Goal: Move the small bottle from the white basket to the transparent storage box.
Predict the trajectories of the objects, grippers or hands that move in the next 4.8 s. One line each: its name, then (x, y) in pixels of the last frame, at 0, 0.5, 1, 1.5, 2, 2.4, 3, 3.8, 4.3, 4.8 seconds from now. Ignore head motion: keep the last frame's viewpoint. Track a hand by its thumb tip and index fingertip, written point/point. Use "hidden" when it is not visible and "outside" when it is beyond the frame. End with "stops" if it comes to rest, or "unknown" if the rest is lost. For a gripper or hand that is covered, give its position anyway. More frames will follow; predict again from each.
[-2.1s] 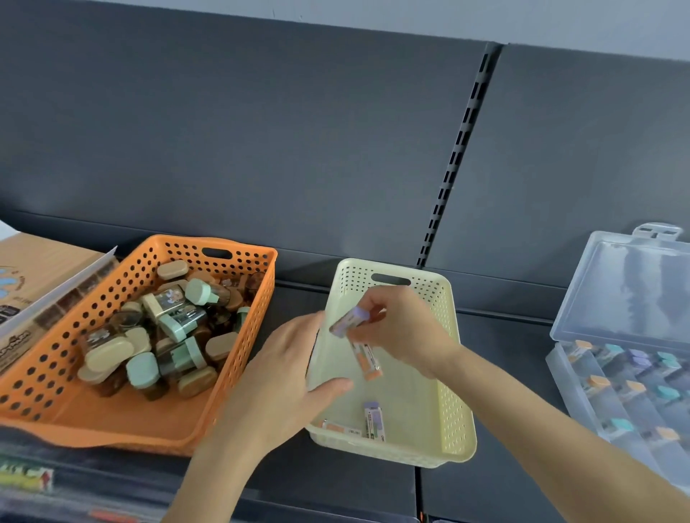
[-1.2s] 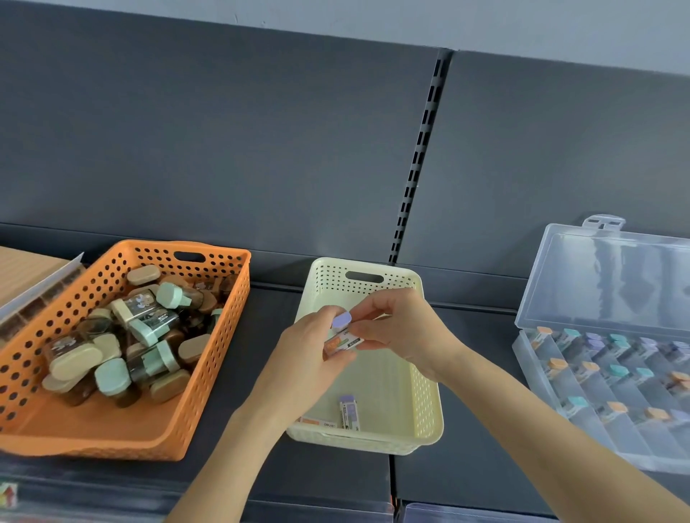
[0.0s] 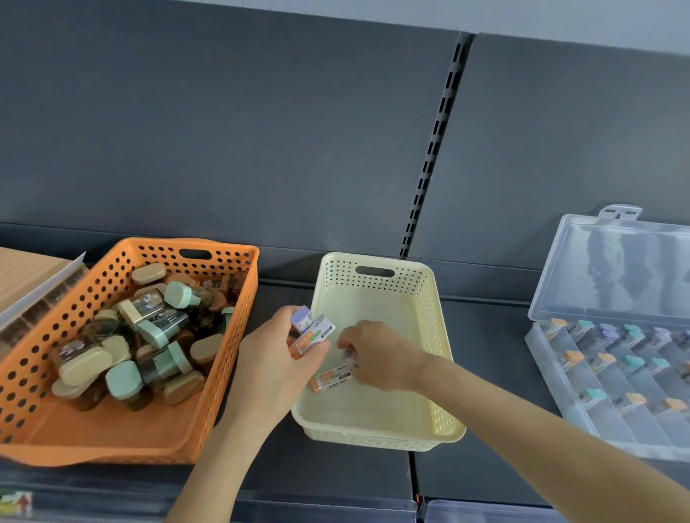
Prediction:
small purple-capped tube: (302, 320) (295, 314) (366, 291) (536, 326) (543, 338) (534, 320) (513, 322) (532, 324) (541, 331) (554, 311)
small orange-capped tube: (313, 336) (311, 330) (384, 297) (560, 349) (569, 358) (561, 327) (546, 331) (551, 333) (557, 334) (558, 338)
small orange-capped tube: (332, 377) (387, 348) (453, 311) (686, 372) outside (628, 362) (582, 361) (574, 360) stops
small purple-capped tube: (351, 354) (347, 340) (470, 338) outside outside (667, 351) (668, 342) (670, 331) (683, 348) outside
left hand: (325, 338)/(312, 320) (325, 335)/(308, 324) (406, 300)/(403, 299) (570, 333)/(571, 340) (583, 342)/(574, 338) (564, 307)/(562, 313) (543, 320)/(540, 329) (548, 328)/(546, 324) (555, 336)/(554, 328) (574, 311)/(559, 309)
right hand: (351, 353)/(341, 349) (342, 350)/(339, 347) (435, 292)/(425, 302) (646, 347)/(640, 350) (674, 341)/(677, 346) (617, 343)/(609, 348) (571, 351)/(563, 349) (638, 321)/(627, 314) (648, 334)/(653, 325) (684, 335)/(675, 322)

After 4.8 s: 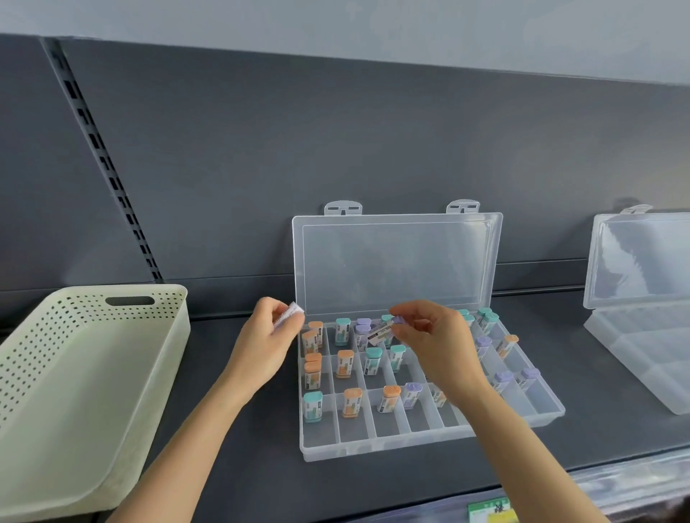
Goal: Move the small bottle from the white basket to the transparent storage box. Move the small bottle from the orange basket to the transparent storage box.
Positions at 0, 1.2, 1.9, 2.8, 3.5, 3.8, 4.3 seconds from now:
small purple-capped tube: (288, 316) (415, 398) (419, 405) stops
small purple-capped tube: (385, 329) (468, 372) (477, 387) (464, 401) (451, 419) (444, 429) (430, 448)
left hand: (300, 313)/(293, 313) (425, 392)/(426, 386) (423, 396)/(415, 353) (412, 390)/(409, 353) (391, 384)/(372, 328) (331, 402)/(309, 346) (62, 498)/(51, 424)
right hand: (395, 320)/(389, 308) (474, 366)/(469, 351) (482, 378)/(478, 366) (447, 398)/(447, 391) (428, 376)/(428, 340) (376, 388)/(370, 351) (159, 448)/(163, 380)

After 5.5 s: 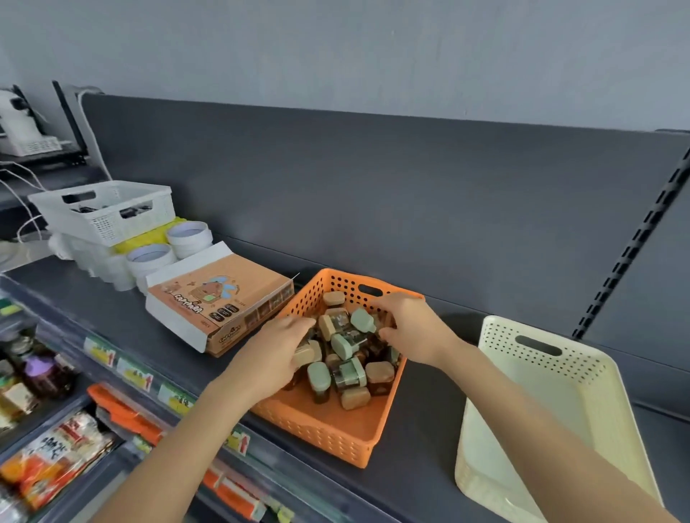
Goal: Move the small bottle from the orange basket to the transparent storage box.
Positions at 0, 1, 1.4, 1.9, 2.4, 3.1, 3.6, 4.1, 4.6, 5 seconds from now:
small bottle with beige cap: (303, 355) (316, 318) (294, 319) (389, 356) outside hidden hidden hidden outside outside
small bottle with green cap: (363, 320) (382, 318) (372, 328) (488, 404) outside hidden hidden hidden hidden outside
left hand: (302, 351)/(316, 308) (326, 339)/(338, 303) (314, 344)/(318, 312) (400, 381)/(418, 341) outside unknown
right hand: (389, 326)/(377, 312) (369, 325)/(377, 299) (356, 333)/(373, 300) (461, 403)/(500, 375) outside unknown

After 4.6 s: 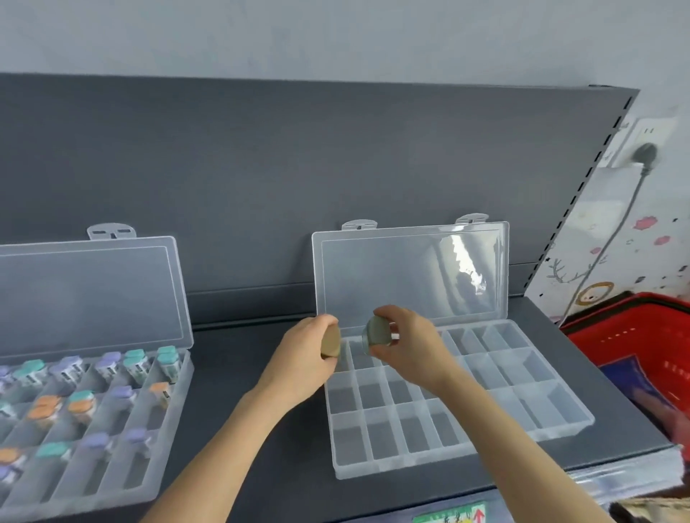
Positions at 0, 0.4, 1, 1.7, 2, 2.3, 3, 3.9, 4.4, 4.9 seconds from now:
small bottle with beige cap: (330, 341) (332, 351) (337, 355) stops
small bottle with green cap: (378, 331) (366, 347) stops
left hand: (336, 349)/(338, 312) (343, 367)/(341, 332) (348, 367)/(343, 338) (345, 355)/(336, 320) (295, 359)/(287, 319) (164, 406)/(154, 356) unknown
right hand: (372, 344)/(373, 310) (357, 364)/(360, 333) (358, 368)/(362, 348) (357, 355)/(361, 334) (315, 350)/(316, 318) (192, 397)/(196, 348) outside outside outside outside

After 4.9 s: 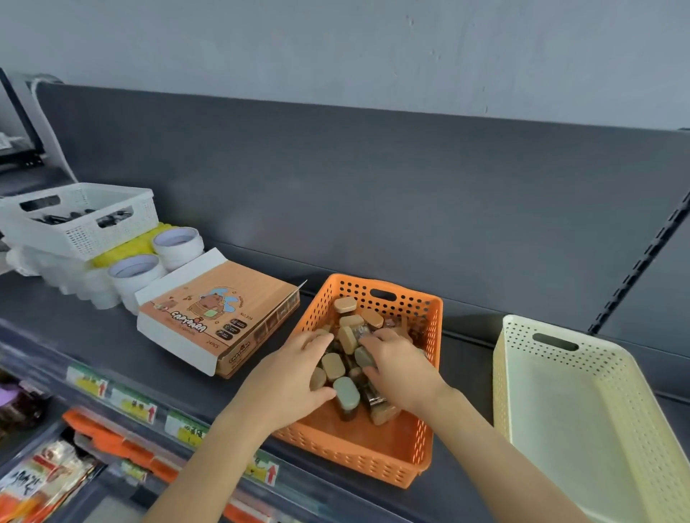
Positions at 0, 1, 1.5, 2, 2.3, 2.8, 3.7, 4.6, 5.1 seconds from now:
small bottle with brown cap: (317, 377) (323, 357) (357, 351) (497, 399) outside outside hidden hidden outside
small bottle with green cap: (364, 357) (383, 332) (425, 356) (597, 429) outside outside hidden hidden outside
left hand: (341, 380)/(337, 319) (336, 365)/(338, 325) (369, 362)/(372, 312) (506, 414)/(514, 362) outside outside unknown
right hand: (367, 363)/(363, 341) (371, 345)/(374, 304) (404, 370)/(421, 328) (572, 437)/(597, 390) outside outside unknown

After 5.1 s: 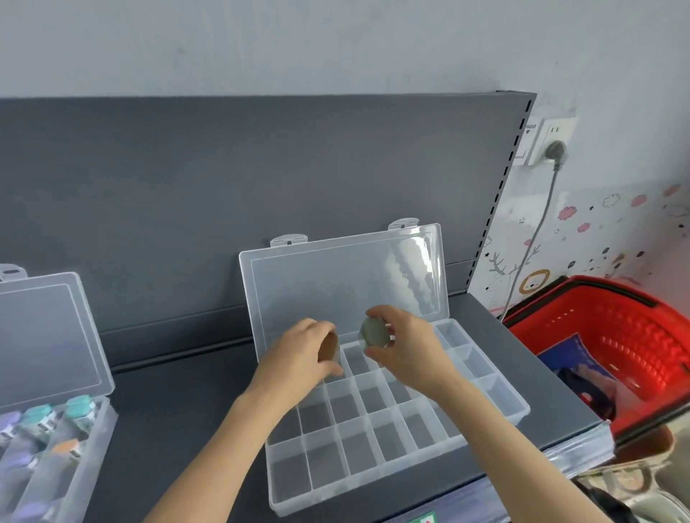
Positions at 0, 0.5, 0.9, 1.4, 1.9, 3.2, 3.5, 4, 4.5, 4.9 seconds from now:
small bottle with brown cap: (328, 346) (335, 358) (337, 364) (337, 369) (337, 369) hidden hidden hidden hidden hidden
small bottle with green cap: (374, 331) (369, 338) (362, 356) (361, 360) hidden hidden hidden hidden hidden hidden
left hand: (346, 361)/(337, 321) (352, 379)/(340, 342) (340, 380)/(330, 338) (338, 378)/(331, 330) (296, 399)/(266, 355) unknown
right hand: (366, 344)/(366, 306) (360, 360)/(359, 322) (355, 378)/(360, 349) (359, 373)/(357, 343) (324, 389)/(303, 343) unknown

